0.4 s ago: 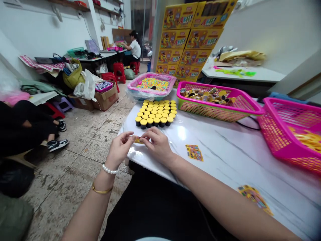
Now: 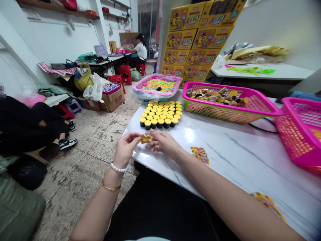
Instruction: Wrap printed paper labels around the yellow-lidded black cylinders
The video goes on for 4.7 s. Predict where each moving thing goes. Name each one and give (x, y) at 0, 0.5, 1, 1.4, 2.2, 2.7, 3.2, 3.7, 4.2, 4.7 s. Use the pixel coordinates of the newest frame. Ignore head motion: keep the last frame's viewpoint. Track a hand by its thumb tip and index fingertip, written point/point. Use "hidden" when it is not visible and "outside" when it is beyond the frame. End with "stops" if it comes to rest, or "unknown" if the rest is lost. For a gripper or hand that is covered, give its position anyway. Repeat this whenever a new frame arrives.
printed paper label: (145, 139) (144, 141) (145, 142) (150, 130) (148, 136) (148, 137) (147, 135) (144, 139) (143, 131) (142, 130)
yellow-lidded black cylinder: (160, 123) (160, 123) (160, 123) (160, 123) (160, 123) (160, 123) (160, 123) (160, 123) (162, 125) (151, 129)
left hand: (142, 138)/(140, 136) (141, 141)/(141, 142) (143, 143)/(142, 140) (150, 137)/(147, 140) (144, 138)/(143, 140) (145, 138)/(143, 140) (136, 134)/(138, 140) (145, 138)/(143, 141) (141, 130)/(141, 134) (141, 130)/(140, 131)
right hand: (147, 130)/(145, 137) (143, 138)/(144, 139) (142, 148)/(142, 150) (147, 135)/(146, 137) (148, 134)/(150, 139) (149, 133)/(150, 140) (150, 132)/(151, 137) (150, 135)/(149, 142) (162, 126)/(160, 128) (153, 128)/(153, 125)

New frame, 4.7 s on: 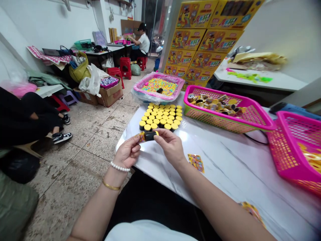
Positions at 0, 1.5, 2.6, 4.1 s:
printed paper label: (142, 137) (152, 144) (159, 144) (158, 149)
yellow-lidded black cylinder: (151, 135) (156, 144) (163, 145) (159, 150)
left hand: (141, 135)/(140, 136) (161, 148)/(159, 142) (164, 146)/(162, 142) (162, 141)/(158, 147)
right hand: (154, 136)/(154, 131) (158, 151)/(161, 145) (166, 149)/(165, 143) (164, 151)/(164, 149)

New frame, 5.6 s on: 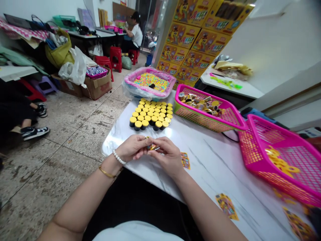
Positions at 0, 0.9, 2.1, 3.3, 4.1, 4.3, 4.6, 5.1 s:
printed paper label: (185, 160) (181, 159) (147, 150) (125, 150) (134, 147) (134, 145) (134, 145) (143, 145)
yellow-lidded black cylinder: (145, 125) (145, 125) (145, 125) (145, 127) (143, 146) (144, 144) (143, 146) (148, 146)
left hand: (154, 140)/(148, 149) (159, 148)/(154, 149) (139, 150)/(137, 155) (127, 146)/(123, 149) (133, 143)/(132, 144) (133, 142)/(131, 144) (132, 141)/(131, 142) (151, 146)/(149, 142)
right hand: (148, 151)/(149, 140) (184, 158)/(182, 159) (150, 146)/(150, 155) (144, 130)/(143, 129) (143, 143)/(145, 142) (142, 143)/(147, 141) (139, 152)/(145, 143) (152, 150)/(150, 141)

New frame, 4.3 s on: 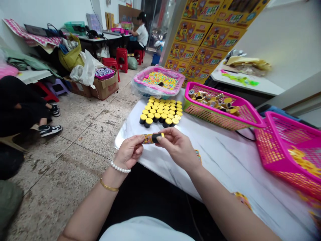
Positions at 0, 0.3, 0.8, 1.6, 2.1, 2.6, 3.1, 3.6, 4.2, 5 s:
printed paper label: (147, 139) (148, 139) (157, 139) (162, 136) (162, 144) (159, 143) (161, 142) (160, 134) (160, 139) (160, 144)
yellow-lidded black cylinder: (157, 138) (157, 140) (161, 140) (167, 137) (164, 145) (160, 144) (161, 143) (162, 136) (164, 140) (160, 145)
left hand: (147, 136)/(144, 138) (146, 135)/(143, 136) (165, 140)/(161, 137) (169, 135)/(164, 139) (166, 128)/(159, 144) (167, 131)/(160, 144) (166, 131)/(160, 143) (168, 135)/(159, 139) (168, 142)/(166, 140) (165, 132)/(159, 141)
right hand: (156, 137)/(160, 135) (153, 146)/(158, 138) (166, 144)/(164, 135) (167, 140)/(169, 139) (165, 145)/(164, 139) (164, 145)/(164, 142) (165, 146)/(165, 146) (162, 142)/(165, 139) (164, 146)/(167, 143) (165, 146)/(167, 147)

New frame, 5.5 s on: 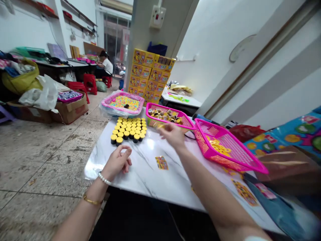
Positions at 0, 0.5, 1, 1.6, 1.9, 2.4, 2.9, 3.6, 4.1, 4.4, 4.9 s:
printed paper label: (161, 163) (159, 162) (158, 163) (158, 163) (134, 168) (119, 163) (117, 164) (109, 170) (101, 162) (106, 157) (109, 156)
yellow-lidded black cylinder: (119, 141) (119, 141) (119, 141) (119, 141) (119, 141) (119, 141) (119, 141) (119, 141) (120, 145) (119, 149) (122, 152)
left hand: (132, 147)/(129, 150) (135, 154)/(132, 156) (134, 157)/(131, 159) (134, 161)/(130, 162) (137, 162)/(134, 166) (110, 161)/(109, 167) (114, 165)/(113, 171) (115, 166)/(115, 170) (102, 161)/(103, 164) (107, 155)/(106, 157) (111, 153)/(111, 157)
right hand: (155, 127)/(159, 128) (159, 161)/(158, 161) (160, 158)/(159, 155) (161, 162)/(161, 164) (135, 163)/(140, 159) (122, 154)/(126, 162) (124, 158)/(125, 165) (120, 160)/(122, 166) (117, 143)/(123, 140) (121, 147)/(121, 143) (121, 152)/(124, 147)

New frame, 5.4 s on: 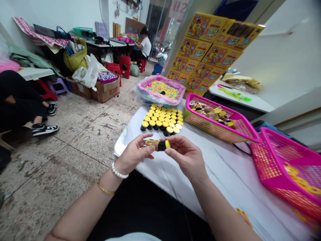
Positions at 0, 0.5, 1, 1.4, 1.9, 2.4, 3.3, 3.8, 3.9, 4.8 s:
printed paper label: (151, 144) (181, 142) (179, 144) (176, 145) (180, 151) (171, 152) hidden hidden hidden hidden
yellow-lidded black cylinder: (163, 145) (190, 145) (183, 145) (180, 146) (182, 152) (173, 154) hidden hidden hidden hidden
printed paper label: (195, 166) (195, 166) hidden hidden hidden hidden (193, 164) (166, 155) (164, 155) (133, 145)
left hand: (157, 146)/(154, 136) (187, 146)/(183, 145) (181, 134)/(177, 143) (182, 145)/(178, 143) (185, 145)/(175, 151) (180, 142)/(172, 154) (183, 156)/(174, 156) (160, 151)/(156, 157) (156, 150)/(154, 157) (134, 144)/(132, 145)
right hand: (165, 149)/(167, 141) (192, 151)/(194, 141) (184, 149)/(187, 142) (183, 152)/(183, 143) (184, 148)/(177, 142) (178, 161)/(177, 156) (192, 162)/(195, 164) (167, 152)/(169, 160) (165, 151)/(166, 159) (145, 129)/(143, 125)

